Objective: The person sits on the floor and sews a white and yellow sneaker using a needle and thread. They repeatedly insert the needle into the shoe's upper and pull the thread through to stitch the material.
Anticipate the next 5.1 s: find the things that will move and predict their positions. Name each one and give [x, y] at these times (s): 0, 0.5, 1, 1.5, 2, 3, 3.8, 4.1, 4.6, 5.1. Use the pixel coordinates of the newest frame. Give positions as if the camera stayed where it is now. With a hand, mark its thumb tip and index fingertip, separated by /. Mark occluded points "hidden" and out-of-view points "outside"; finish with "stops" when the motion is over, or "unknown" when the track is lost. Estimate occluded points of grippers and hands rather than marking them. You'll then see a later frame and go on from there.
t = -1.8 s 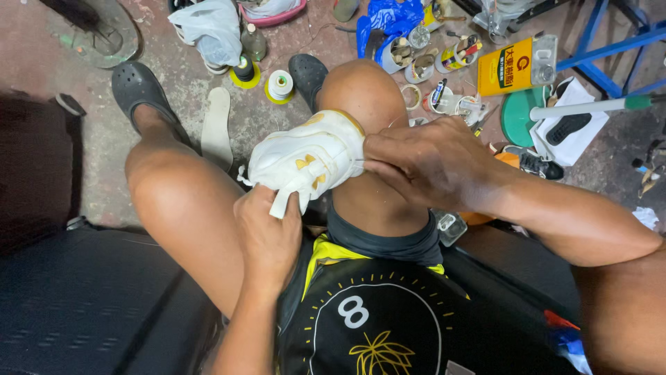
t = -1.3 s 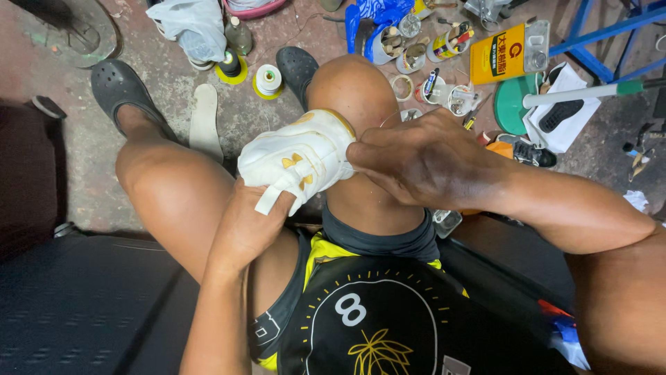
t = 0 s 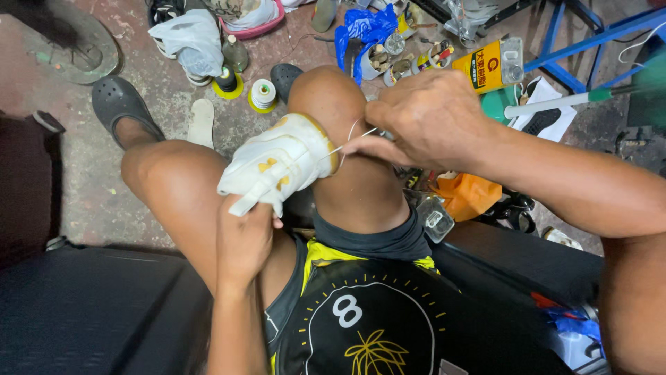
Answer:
white and yellow sneaker: [278, 162] [261, 153] [261, 153] [261, 153] [261, 153] [261, 153] [272, 146] [270, 144] [266, 159] [285, 164]
stitching awl needle: [381, 133] [374, 152] [344, 167] [316, 182] [358, 167] [312, 179] [377, 127] [357, 137] [316, 157] [346, 161]
white sewing thread: [352, 141] [336, 149] [327, 154] [320, 168] [315, 174] [302, 184] [327, 137] [322, 174] [324, 166] [349, 159]
left hand: [271, 188]/[283, 189] [294, 210]/[271, 194] [289, 166]/[284, 157] [288, 172]/[284, 172] [287, 193]/[290, 154] [334, 191]/[288, 131] [341, 192]/[271, 125] [321, 200]/[270, 150] [243, 193]/[253, 198] [264, 206]/[274, 222]
right hand: [349, 154]/[392, 125] [344, 174]/[381, 144] [324, 180]/[347, 158] [326, 208]/[338, 173] [349, 189]/[348, 181] [314, 183]/[312, 174] [392, 127]/[380, 110] [335, 176]/[314, 154] [301, 189]/[285, 128] [325, 190]/[312, 132]

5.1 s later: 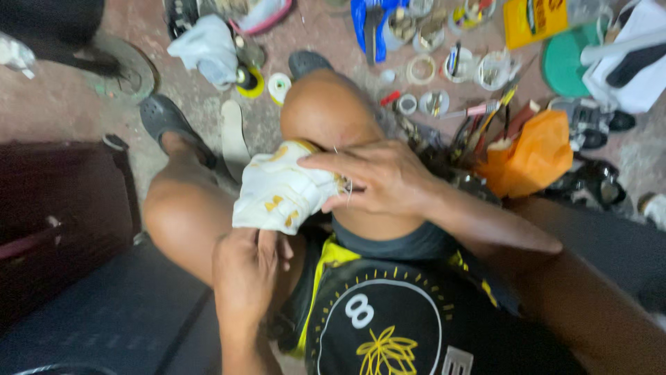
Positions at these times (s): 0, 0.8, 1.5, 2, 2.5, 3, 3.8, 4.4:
white and yellow sneaker: [285, 187] [315, 178] [328, 164] [325, 163] [327, 165] [315, 177] [293, 188] [293, 197]
stitching awl needle: [343, 182] [403, 151] [432, 123] [420, 126] [422, 132] [402, 144] [357, 169] [338, 185]
white sewing thread: [346, 179] [403, 160] [203, 270] [420, 140] [418, 145] [395, 155] [354, 178] [342, 190]
left hand: [272, 225]/[284, 238] [260, 252]/[259, 253] [108, 278]/[112, 288] [323, 214]/[317, 207] [307, 219]/[299, 249] [200, 264]/[195, 263] [291, 215]/[298, 195] [292, 220]/[303, 215]
right hand: [326, 210]/[302, 160] [376, 184]/[364, 125] [395, 168]/[389, 104] [385, 174]/[377, 111] [389, 175]/[379, 118] [376, 179]/[361, 126] [335, 202]/[311, 152] [326, 213]/[299, 169]

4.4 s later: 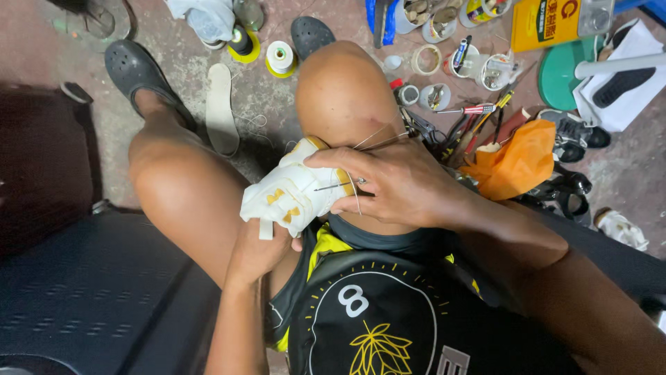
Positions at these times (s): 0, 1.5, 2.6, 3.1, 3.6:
white and yellow sneaker: [296, 190] [284, 188] [277, 196] [276, 185] [273, 186]
stitching awl needle: [352, 182] [345, 188] [322, 162] [389, 119] [329, 180]
white sewing thread: [356, 187] [297, 150] [312, 150] [342, 135] [337, 159]
left hand: [288, 213]/[301, 208] [286, 216]/[294, 206] [293, 219]/[295, 200] [285, 198]/[287, 189] [289, 198]/[289, 190]
right hand: [336, 212]/[310, 161] [321, 198]/[339, 197] [290, 170]/[311, 178] [394, 114]/[384, 129] [348, 195]/[327, 182]

